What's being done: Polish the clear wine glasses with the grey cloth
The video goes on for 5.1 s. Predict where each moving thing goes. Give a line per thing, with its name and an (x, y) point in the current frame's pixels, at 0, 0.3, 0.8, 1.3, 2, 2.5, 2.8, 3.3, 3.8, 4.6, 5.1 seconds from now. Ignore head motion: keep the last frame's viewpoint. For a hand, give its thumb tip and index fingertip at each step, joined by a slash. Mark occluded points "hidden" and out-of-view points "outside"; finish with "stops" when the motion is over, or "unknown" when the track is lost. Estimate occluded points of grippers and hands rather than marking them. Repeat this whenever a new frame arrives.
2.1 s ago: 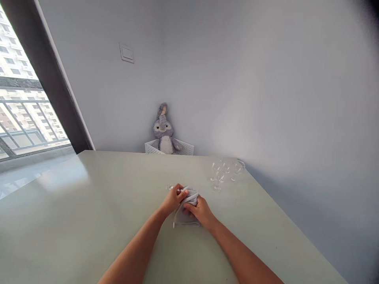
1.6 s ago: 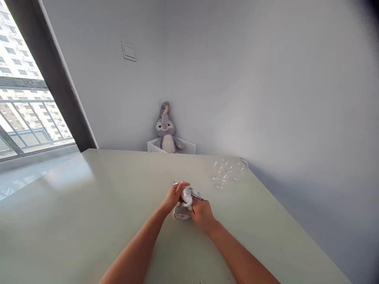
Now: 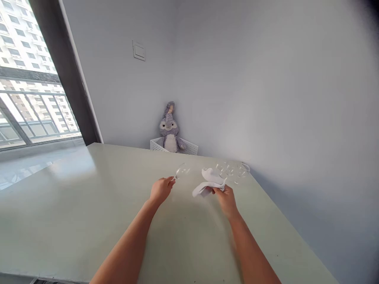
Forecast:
grey cloth: (209, 183) (194, 183) (202, 185) (187, 184) (187, 209) (184, 204) (184, 204) (184, 205) (192, 203) (191, 190) (183, 169)
clear wine glass: (181, 173) (190, 187) (198, 185) (170, 172) (189, 180) (239, 186) (234, 182) stops
left hand: (174, 182)/(176, 185) (188, 194)/(188, 198) (193, 192)/(195, 185) (179, 179)/(181, 182) (184, 188)/(187, 178) (198, 199)/(198, 186) (197, 198)/(198, 188) (182, 189)/(181, 181) (182, 172)/(187, 165) (204, 196)/(197, 187) (191, 175)/(188, 168)
right hand: (210, 187)/(207, 187) (191, 198)/(188, 189) (209, 185)/(204, 185) (189, 198)/(185, 186) (191, 196)/(192, 187) (236, 189)/(236, 189) (232, 185)/(231, 185) (211, 197)/(208, 192) (201, 213)/(200, 212) (216, 227)/(213, 232) (215, 225)/(213, 233)

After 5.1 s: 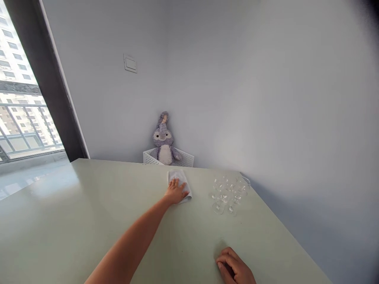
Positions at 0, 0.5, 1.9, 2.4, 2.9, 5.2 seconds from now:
grey cloth: (179, 185) (66, 195) (188, 246) (189, 197) (191, 185) (240, 255)
left hand: (188, 192)/(184, 183) (95, 191)/(85, 190) outside/(197, 271) outside/(162, 278) outside/(162, 274) outside
right hand: (219, 260)/(217, 269) (218, 262)/(217, 270) (193, 281)/(184, 262) (182, 201)/(188, 194) (184, 189)/(189, 183) (250, 274)/(246, 249)

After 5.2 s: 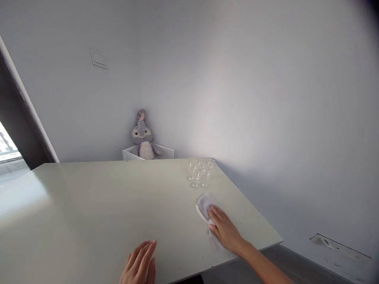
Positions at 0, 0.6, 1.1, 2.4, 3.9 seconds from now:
grey cloth: (210, 215) (168, 242) (160, 240) stops
clear wine glass: (194, 176) (195, 181) (170, 184) (123, 184) (119, 186)
clear wine glass: (192, 169) (192, 169) (188, 178) (124, 178) (124, 178)
left hand: (152, 261)/(157, 242) (154, 247)/(159, 242) (159, 205)/(157, 199) (128, 193)/(129, 191) (113, 197)/(106, 192)
right hand: (215, 222)/(214, 208) (196, 189)/(195, 185) (185, 188)/(186, 180) (165, 190)/(163, 185) (193, 180)/(195, 177)

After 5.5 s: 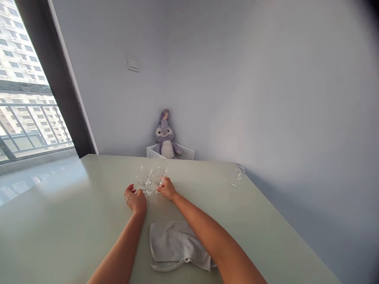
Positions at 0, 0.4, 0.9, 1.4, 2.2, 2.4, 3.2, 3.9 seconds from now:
grey cloth: (178, 246) (178, 246) (178, 246) (178, 246) (189, 179) (203, 171) (211, 183) (251, 204)
clear wine glass: (237, 175) (239, 175) (212, 178) (155, 193) (151, 192) stops
right hand: (157, 190)/(158, 179) (227, 186)/(229, 180) (206, 183)/(206, 181) (162, 202)/(160, 192) (189, 182)/(187, 176) (201, 171)/(201, 167) (207, 182)/(205, 177) (245, 205)/(243, 198)

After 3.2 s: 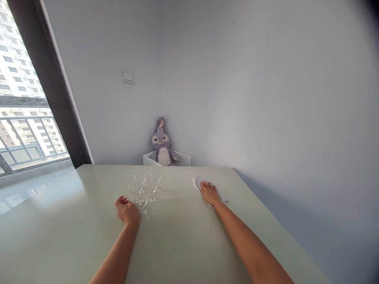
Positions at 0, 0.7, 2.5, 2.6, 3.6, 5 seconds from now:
grey cloth: (207, 189) (246, 211) (211, 228) (209, 211) (179, 229) (185, 219)
clear wine glass: (143, 203) (143, 203) (157, 203) (169, 198) (179, 201) (181, 200)
left hand: (129, 203)/(123, 197) (130, 201)/(124, 196) (151, 198)/(153, 199) (163, 196)/(164, 196) (184, 200)/(183, 190) (185, 204)/(185, 193)
right hand: (202, 188)/(201, 183) (240, 212)/(238, 204) (215, 212)/(209, 220) (217, 204)/(210, 206) (187, 216)/(183, 215) (195, 206)/(192, 209)

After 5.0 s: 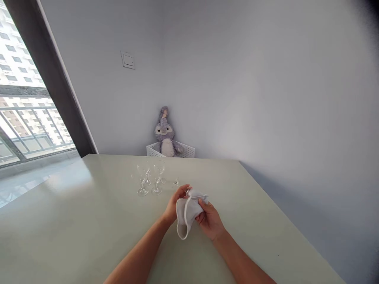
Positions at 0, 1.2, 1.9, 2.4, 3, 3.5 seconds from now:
grey cloth: (189, 211) (186, 220) (186, 216) (189, 214) (206, 197) (200, 195)
clear wine glass: (185, 192) (181, 195) (186, 194) (191, 198) (194, 194) (198, 201)
left hand: (189, 197)/(189, 186) (186, 194)/(188, 186) (190, 198)/(191, 186) (183, 192)/(187, 189) (186, 198)/(188, 194) (193, 211)/(194, 216)
right hand: (199, 199)/(196, 201) (195, 203)/(192, 204) (198, 201)/(194, 201) (193, 207)/(193, 210) (215, 197)/(207, 190) (195, 205)/(191, 194)

